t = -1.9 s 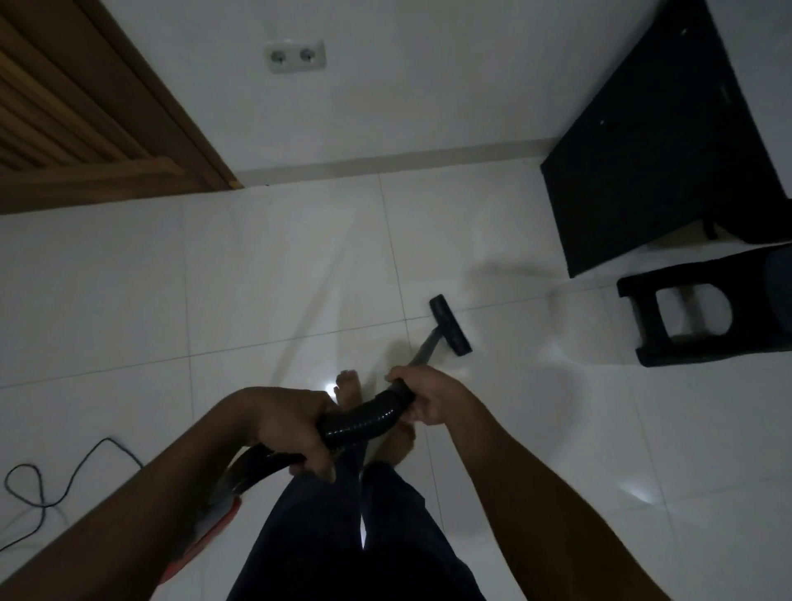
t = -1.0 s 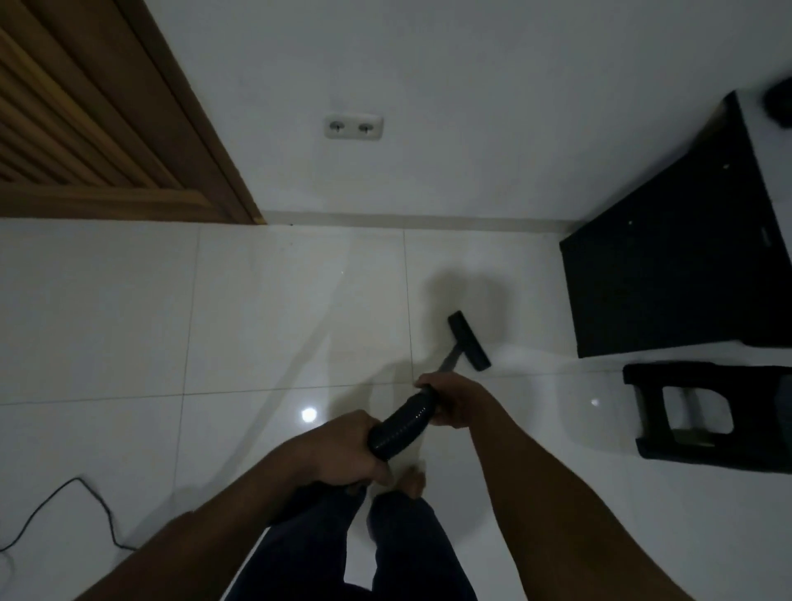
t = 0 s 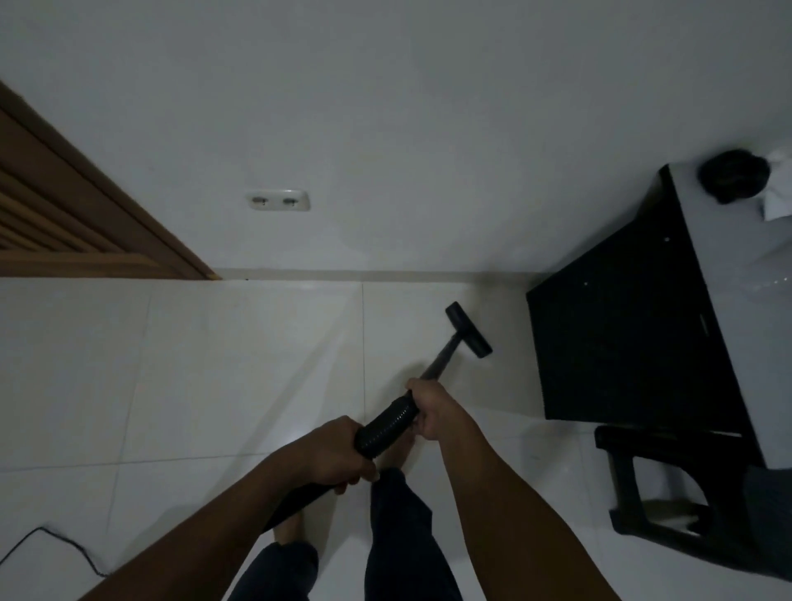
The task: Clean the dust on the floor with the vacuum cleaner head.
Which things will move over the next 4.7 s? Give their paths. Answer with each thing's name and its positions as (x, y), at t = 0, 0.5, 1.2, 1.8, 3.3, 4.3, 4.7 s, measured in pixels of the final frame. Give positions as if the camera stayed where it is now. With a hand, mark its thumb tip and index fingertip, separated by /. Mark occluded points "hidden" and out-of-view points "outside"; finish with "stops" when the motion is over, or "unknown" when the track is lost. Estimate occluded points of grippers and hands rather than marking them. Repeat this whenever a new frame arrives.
black vacuum wand with hose and floor head: (433, 371) (496, 319) (373, 328) (163, 398) outside outside outside
left hand: (373, 476)/(368, 461) (453, 394)/(448, 384) (328, 439)/(318, 441) (141, 533)/(144, 542) outside outside outside
right hand: (403, 390)/(406, 393) (462, 338)/(471, 340) (339, 361)/(347, 367) (168, 434)/(182, 434) outside/(1, 458) outside outside

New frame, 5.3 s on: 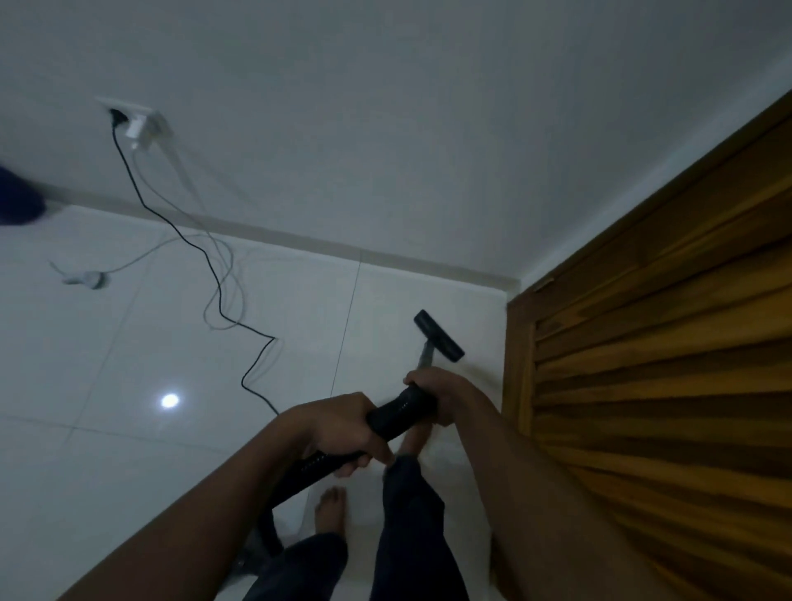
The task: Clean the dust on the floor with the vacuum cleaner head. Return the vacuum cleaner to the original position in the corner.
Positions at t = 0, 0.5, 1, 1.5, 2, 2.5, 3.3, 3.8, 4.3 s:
black vacuum wand with hose and floor head: (424, 362) (505, 270) (538, 240) (483, 254) (343, 337) (288, 368) (344, 360) (319, 344) (316, 345)
red and black vacuum canister: (251, 558) (251, 558) (251, 558) (251, 558) (251, 558) (251, 558) (270, 477) (278, 467) (281, 440)
left hand: (390, 460)/(374, 456) (479, 317)/(477, 306) (520, 252)/(521, 241) (466, 253)/(458, 247) (330, 349)/(315, 339) (200, 393)/(188, 372) (279, 478)/(271, 465) (280, 464)/(278, 457) (276, 452)/(279, 438)
right hand: (404, 386)/(407, 402) (479, 284)/(480, 295) (518, 245)/(515, 246) (474, 276)/(464, 269) (347, 361)/(351, 365) (298, 365)/(298, 372) (309, 392)/(315, 385) (307, 401)/(315, 385) (306, 402)/(316, 395)

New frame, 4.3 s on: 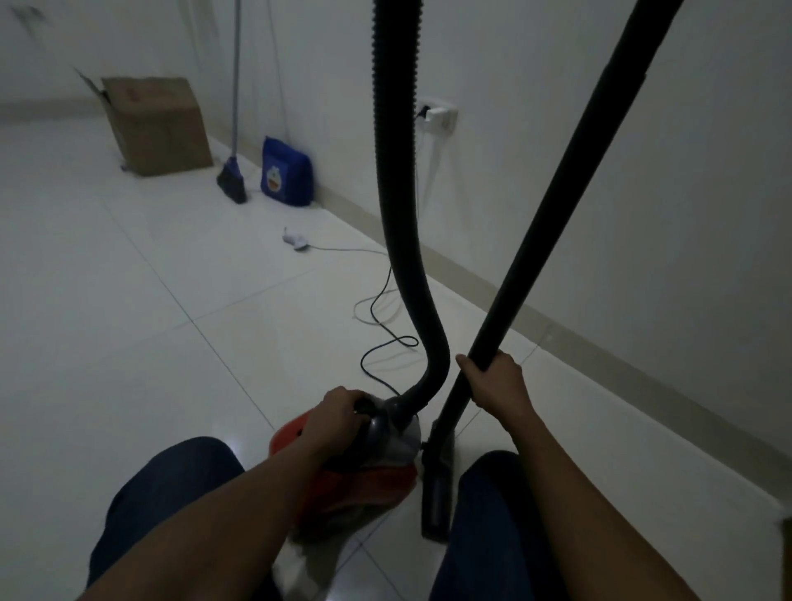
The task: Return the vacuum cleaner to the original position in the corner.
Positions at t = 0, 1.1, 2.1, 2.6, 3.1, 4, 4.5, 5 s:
black vacuum wand with hose and floor head: (528, 263) (516, 292) (519, 285) (561, 287) outside outside outside outside
red and black vacuum canister: (349, 459) (354, 457) (354, 448) (374, 430) (491, 378) (616, 421) (632, 431) (638, 436)
left hand: (363, 416)/(375, 406) (342, 426)/(322, 422) (352, 413)/(351, 405) (378, 392)/(382, 382) (521, 340)/(523, 334) (664, 363)/(674, 360) (695, 378)/(700, 375) (706, 395)/(704, 378)
right hand: (459, 353)/(470, 364) (469, 339)/(481, 344) (470, 340)/(481, 340) (503, 343)/(518, 347) (721, 343)/(741, 349) outside outside outside

